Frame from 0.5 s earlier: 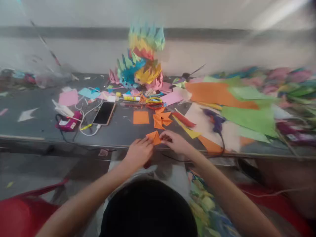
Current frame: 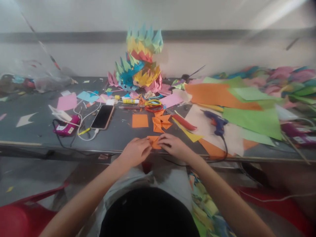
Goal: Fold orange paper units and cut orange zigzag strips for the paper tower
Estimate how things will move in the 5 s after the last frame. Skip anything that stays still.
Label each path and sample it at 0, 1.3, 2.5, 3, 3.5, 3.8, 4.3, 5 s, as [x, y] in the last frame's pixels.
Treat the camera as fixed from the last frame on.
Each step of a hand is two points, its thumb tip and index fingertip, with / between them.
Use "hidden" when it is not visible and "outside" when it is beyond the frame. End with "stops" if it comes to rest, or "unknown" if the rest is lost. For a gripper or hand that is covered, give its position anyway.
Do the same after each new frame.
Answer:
orange folded paper unit: [155, 142] [156, 138] [154, 138] [157, 148] stops
left hand: [151, 148]/[153, 147] [159, 145]/[154, 145] [154, 144]/[153, 142] [154, 136]/[155, 135] [151, 141]/[152, 141] [151, 140]/[153, 142] [151, 142]/[151, 142] [148, 147]/[152, 142]
right hand: [160, 143]/[156, 145] [161, 140]/[161, 141] [162, 137]/[162, 138] [161, 140]/[157, 136] [158, 140]/[154, 137] [159, 140]/[155, 142] [160, 141]/[156, 143] [168, 140]/[161, 143]

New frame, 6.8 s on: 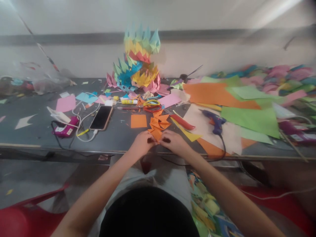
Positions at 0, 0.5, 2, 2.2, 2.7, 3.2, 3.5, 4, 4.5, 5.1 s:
orange folded paper unit: [156, 135] [158, 136] [157, 147] stops
left hand: [156, 144]/[156, 144] [157, 144]/[156, 142] [149, 138]/[153, 140] [150, 138]/[154, 140] [151, 140]/[153, 141] [149, 142]/[152, 141] [148, 143]/[153, 140] [153, 139]/[155, 139] [153, 141]/[152, 142] [150, 141]/[148, 143]
right hand: [159, 140]/[161, 143] [165, 142]/[165, 141] [158, 139]/[156, 138] [159, 137]/[156, 138] [161, 140]/[156, 140] [161, 140]/[154, 140] [168, 138]/[161, 141] [161, 139]/[160, 140] [160, 143]/[161, 145] [159, 141]/[154, 140]

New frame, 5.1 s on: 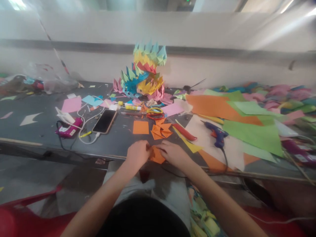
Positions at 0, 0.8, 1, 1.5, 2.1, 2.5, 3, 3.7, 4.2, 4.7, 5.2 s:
orange folded paper unit: [157, 155] [157, 156] [157, 156] [157, 147] [160, 150] [157, 149] [156, 150] [156, 149] [157, 147] [154, 146] [152, 147]
left hand: [151, 149]/[148, 151] [149, 160]/[152, 155] [151, 162]/[151, 157] [155, 156]/[155, 154] [156, 152]/[157, 152] [159, 171]/[161, 158] [161, 172]/[162, 160] [154, 156]/[153, 154] [153, 154]/[152, 153] [153, 150]/[150, 151] [150, 150]/[148, 151]
right hand: [160, 149]/[155, 148] [160, 149]/[153, 147] [158, 149]/[153, 146] [162, 155]/[157, 156] [166, 151]/[162, 151] [164, 151]/[161, 153] [164, 158]/[159, 155] [162, 158]/[160, 158] [163, 152]/[159, 149] [159, 146]/[159, 145] [157, 149]/[158, 149]

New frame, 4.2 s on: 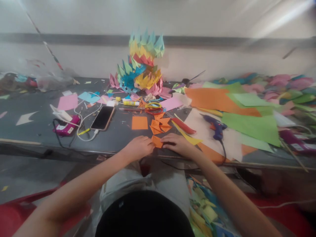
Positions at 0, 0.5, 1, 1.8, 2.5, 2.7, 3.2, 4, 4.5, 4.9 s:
left hand: [153, 148]/[152, 147] [153, 144]/[149, 145] [149, 145]/[147, 145] [153, 145]/[152, 145] [158, 143]/[160, 143] [158, 144]/[161, 143] [159, 145]/[161, 141] [151, 139]/[152, 139] stops
right hand: [163, 145]/[159, 143] [159, 140]/[159, 139] [156, 143]/[157, 143] [161, 146]/[161, 145] [161, 146]/[161, 143] [160, 145]/[159, 142] [161, 144]/[159, 143] [156, 138]/[153, 137] [156, 139]/[154, 137] [158, 139]/[155, 141]

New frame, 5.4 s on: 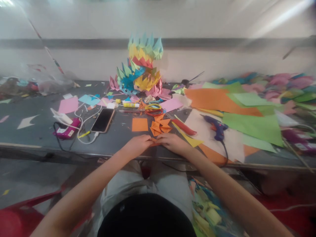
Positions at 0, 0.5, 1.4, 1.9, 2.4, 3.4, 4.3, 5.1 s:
orange folded paper unit: [154, 142] [153, 142] [160, 128] hidden hidden hidden hidden hidden
orange paper square: [140, 124] [140, 124] [143, 128] [153, 142] [153, 144] stops
left hand: [149, 145]/[154, 144] [147, 150]/[152, 146] [142, 132]/[143, 130] [149, 142]/[144, 128] [143, 141]/[150, 142] [144, 143]/[150, 142] [147, 149]/[153, 144] [149, 147]/[151, 142]
right hand: [159, 142]/[153, 145] [161, 145]/[153, 146] [166, 137]/[164, 130] [159, 139]/[159, 142] [163, 142]/[155, 143] [162, 145]/[154, 145] [163, 148]/[153, 146] [168, 148]/[161, 147]

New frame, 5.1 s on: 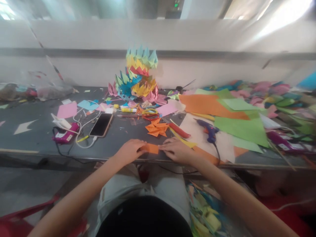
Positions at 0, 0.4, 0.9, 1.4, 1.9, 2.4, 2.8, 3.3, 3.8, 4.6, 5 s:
left hand: [146, 150]/[148, 145] [145, 143]/[144, 141] [146, 149]/[147, 144] [147, 147]/[147, 147] [144, 143]/[142, 148] [142, 144]/[142, 143] [141, 142]/[142, 142] [141, 149]/[144, 147] stops
right hand: [164, 150]/[157, 150] [149, 142]/[147, 144] [148, 148]/[146, 144] [150, 148]/[147, 148] [156, 142]/[156, 145] [154, 143]/[152, 143] [151, 148]/[147, 147] [150, 149]/[147, 149] stops

